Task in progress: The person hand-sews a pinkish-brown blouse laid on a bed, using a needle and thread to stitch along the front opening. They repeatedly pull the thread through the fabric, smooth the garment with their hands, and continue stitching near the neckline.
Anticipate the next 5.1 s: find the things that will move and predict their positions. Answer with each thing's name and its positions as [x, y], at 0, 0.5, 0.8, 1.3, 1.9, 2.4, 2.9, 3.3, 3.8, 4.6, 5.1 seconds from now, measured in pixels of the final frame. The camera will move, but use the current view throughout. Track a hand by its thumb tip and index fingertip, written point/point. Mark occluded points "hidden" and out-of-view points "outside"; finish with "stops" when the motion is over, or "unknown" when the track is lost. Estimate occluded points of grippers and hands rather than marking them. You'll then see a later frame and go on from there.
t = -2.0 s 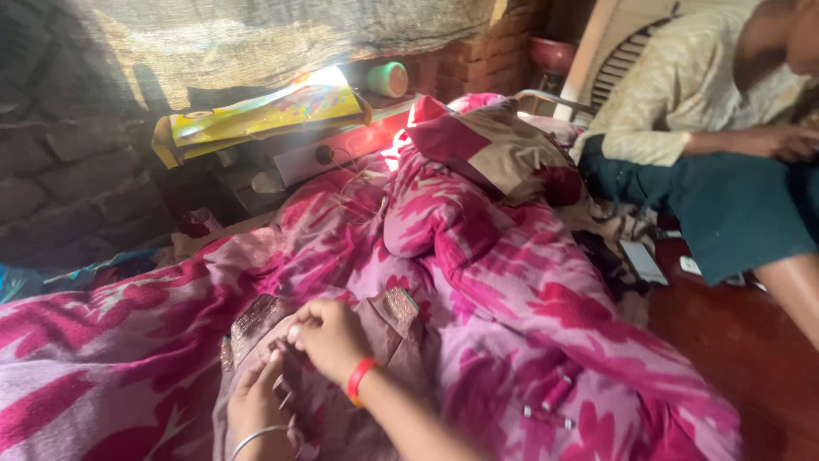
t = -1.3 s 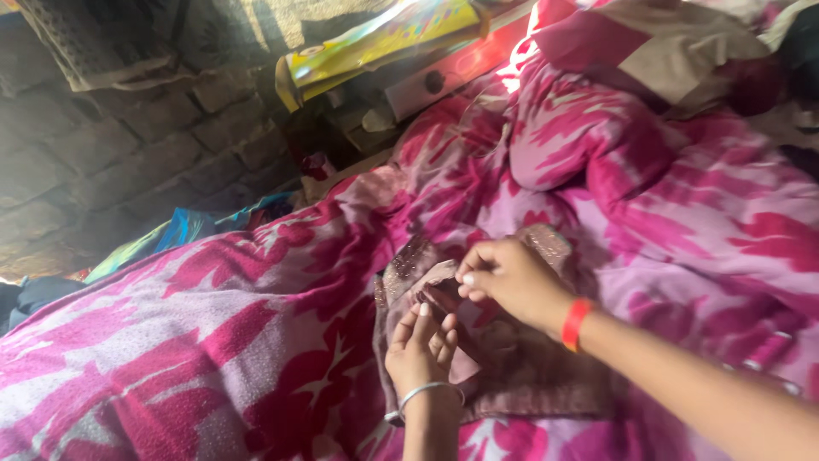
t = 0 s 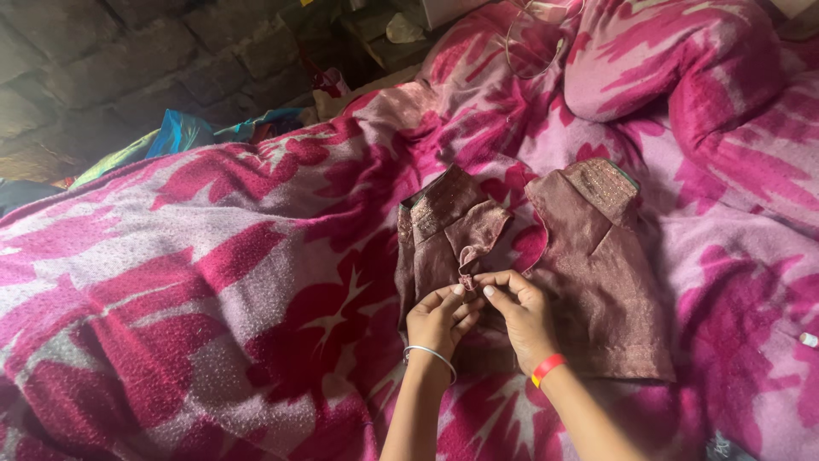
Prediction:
pinkish-brown blouse: [535, 275] [532, 275] [534, 277] [530, 280] [532, 277] [534, 273] [533, 268] [534, 267] [529, 258] [524, 258] [529, 266]
left hand: [457, 287]/[463, 286] [458, 288]/[463, 286] [462, 285]/[467, 282] [443, 252]/[448, 249] [396, 262]/[400, 258] [373, 253]/[378, 247] [389, 244]/[394, 238] [436, 181]/[437, 178] [438, 151]/[441, 152] [446, 145]/[447, 152] [459, 159]/[464, 155]
right hand: [487, 288]/[479, 284] [487, 289]/[478, 283] [490, 287]/[482, 283] [481, 224]/[475, 225] [446, 208]/[441, 204] [403, 191]/[396, 191] [422, 204]/[412, 202] [467, 147]/[455, 146] [481, 129]/[469, 122] [485, 131]/[472, 123] [503, 146]/[493, 138]

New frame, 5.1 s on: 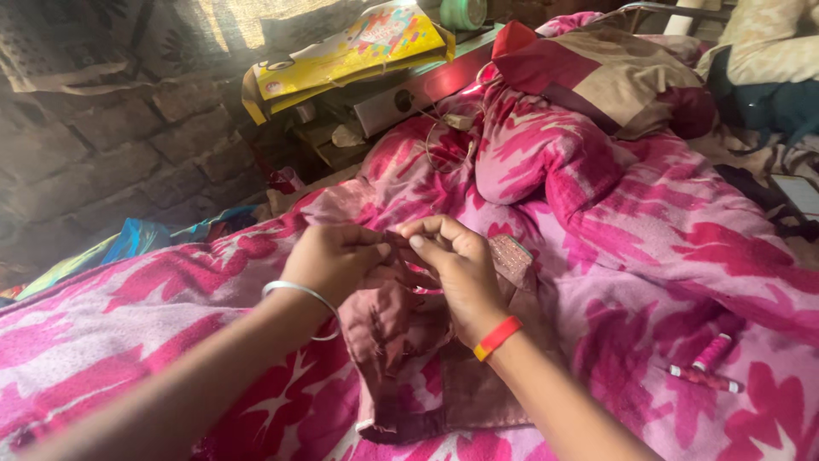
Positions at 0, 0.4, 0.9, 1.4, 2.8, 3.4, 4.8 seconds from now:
pinkish-brown blouse: [448, 339] [473, 346] [490, 356] [467, 348] [458, 345] stops
left hand: [382, 251]/[388, 246] [402, 303]/[409, 298] [398, 319]/[406, 315] [363, 294]/[369, 292] [436, 335]/[437, 339] [435, 340]/[433, 344] [440, 356]/[443, 354]
right hand: [415, 240]/[406, 234] [441, 279]/[432, 273] [456, 303]/[456, 296] [401, 295]/[400, 287] [479, 359]/[471, 354] [463, 375]/[454, 370] [476, 346]/[467, 358]

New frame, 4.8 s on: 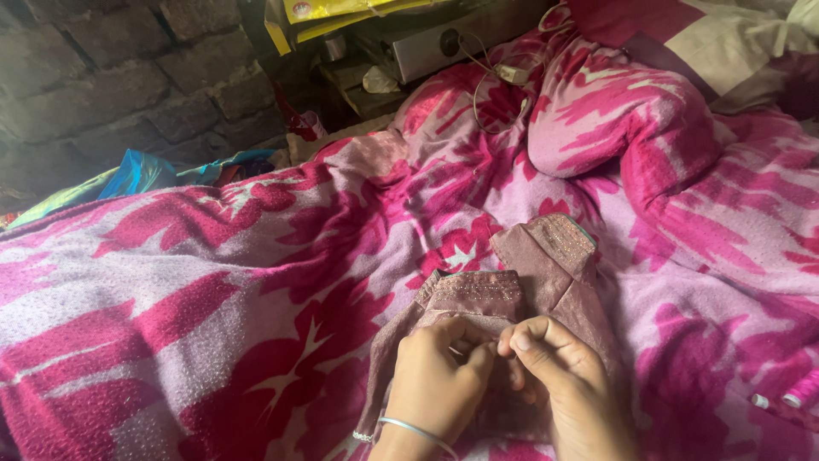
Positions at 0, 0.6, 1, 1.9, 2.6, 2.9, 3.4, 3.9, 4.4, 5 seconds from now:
pinkish-brown blouse: [502, 333] [504, 332] [510, 340] [501, 343] [500, 335] [503, 344] [514, 340] [516, 335] [502, 314] [514, 335]
sewing needle with thread: [499, 343] [527, 332] hidden hidden hidden [563, 334] [486, 333] [474, 340] [408, 309] [461, 350]
left hand: [483, 347]/[485, 345] [454, 320]/[453, 316] [438, 321]/[435, 320] [425, 316]/[427, 312] [430, 313]/[431, 307] [433, 303]/[435, 310] [460, 328]/[458, 332] [458, 339]/[460, 343] [399, 323]/[409, 327] [451, 354]/[455, 362]
right hand: [521, 338]/[509, 351] [545, 335]/[536, 336] [539, 352]/[518, 333] [575, 337]/[553, 323] [574, 350]/[564, 332] [573, 339]/[568, 333] [498, 336]/[492, 331] [488, 343]/[478, 337] [420, 309]/[414, 308] [470, 350]/[463, 346]

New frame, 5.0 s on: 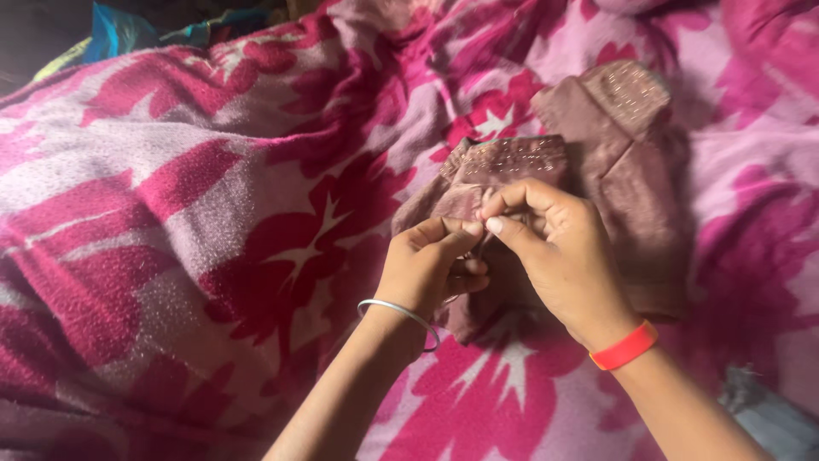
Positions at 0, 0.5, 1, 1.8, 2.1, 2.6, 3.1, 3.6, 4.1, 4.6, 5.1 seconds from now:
pinkish-brown blouse: [550, 205] [590, 222] [576, 228] [552, 210] [557, 208] [554, 210] stops
sewing needle with thread: [484, 222] [527, 273] [548, 264] [573, 251] [546, 277] [541, 281] [535, 289] [543, 270] [539, 271] [548, 272] [540, 274]
left hand: [473, 227]/[477, 237] [516, 279]/[516, 290] [531, 275]/[536, 278] [507, 289]/[510, 291] [505, 300]/[506, 302] [507, 300]/[510, 303] [505, 301]/[511, 303] [517, 282]/[518, 283] [510, 289]/[513, 288] stops
right hand: [494, 222]/[487, 217] [541, 269]/[532, 269] [563, 260]/[553, 261] [591, 241]/[587, 237] [565, 263]/[552, 257] [555, 276]/[547, 268] [558, 279]/[537, 272] [560, 261]/[547, 258] [562, 260]/[542, 258] stops

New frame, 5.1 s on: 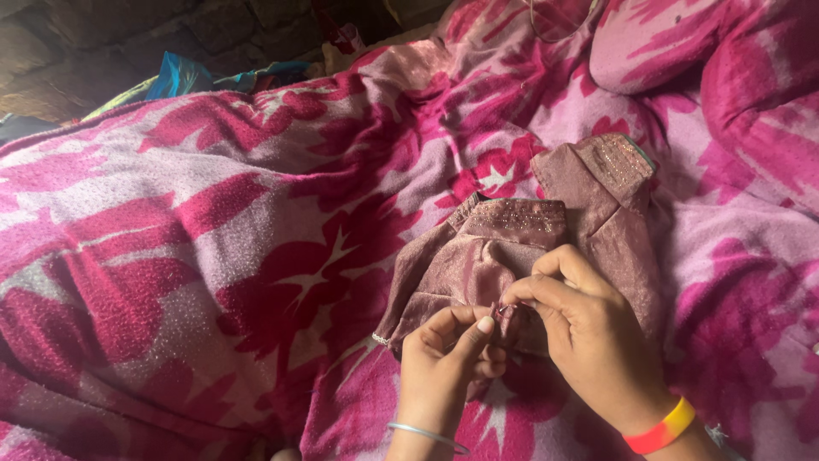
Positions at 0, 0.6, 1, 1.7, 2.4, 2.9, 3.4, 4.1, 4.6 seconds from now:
sewing needle with thread: [511, 305] [523, 306] [521, 307] [502, 315] [492, 318] [484, 308] [499, 311] [489, 309] [490, 302]
left hand: [487, 321]/[490, 317] [486, 324]/[489, 322] [485, 327]/[488, 325] [482, 327]/[487, 322] [479, 326]/[478, 318] [469, 317]/[464, 312] [490, 331]/[484, 299] [475, 320]/[467, 306] [477, 299]/[474, 290]
right hand: [535, 298]/[515, 292] [539, 296]/[523, 294] [535, 297]/[520, 297] [521, 307]/[508, 306] [501, 317]/[501, 313] [499, 307]/[489, 308] [516, 306]/[503, 307] [503, 309]/[491, 308] [501, 303]/[490, 304]

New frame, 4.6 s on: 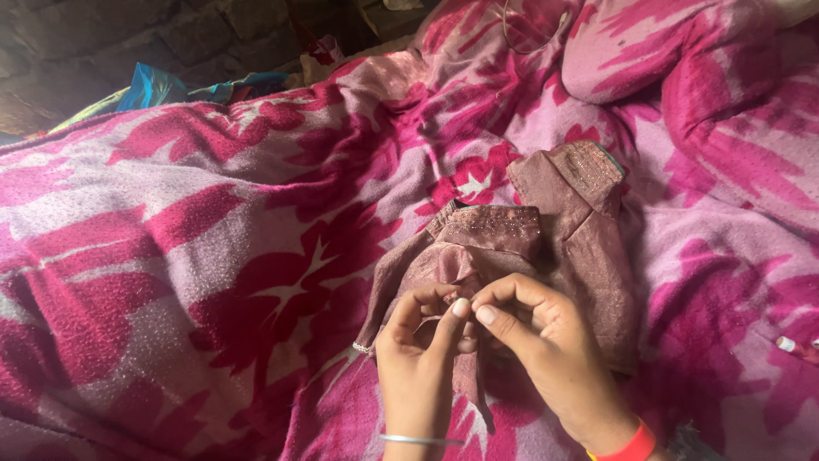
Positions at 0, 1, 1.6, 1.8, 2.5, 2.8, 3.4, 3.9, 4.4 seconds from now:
pinkish-brown blouse: [504, 266] [523, 257] [517, 259] [515, 258] [511, 256] [511, 256] [511, 257] [504, 260] [512, 259]
sewing needle with thread: [472, 309] [464, 344] [524, 281] [527, 284] [500, 310] [503, 306] [526, 306] [577, 282] [661, 246]
left hand: [460, 306]/[457, 297] [395, 285]/[393, 284] [411, 292]/[412, 289] [424, 298]/[429, 296] [453, 304]/[455, 300] [448, 301]/[456, 296] [473, 292]/[475, 290] [469, 281]/[470, 279] [428, 287]/[433, 284]
right hand: [483, 309]/[472, 311] [471, 348]/[471, 343] [530, 283]/[524, 280] [533, 285]/[528, 282] [504, 316]/[503, 317] [508, 308]/[509, 311] [533, 309]/[530, 307] [601, 277]/[587, 277] [678, 247]/[672, 238]

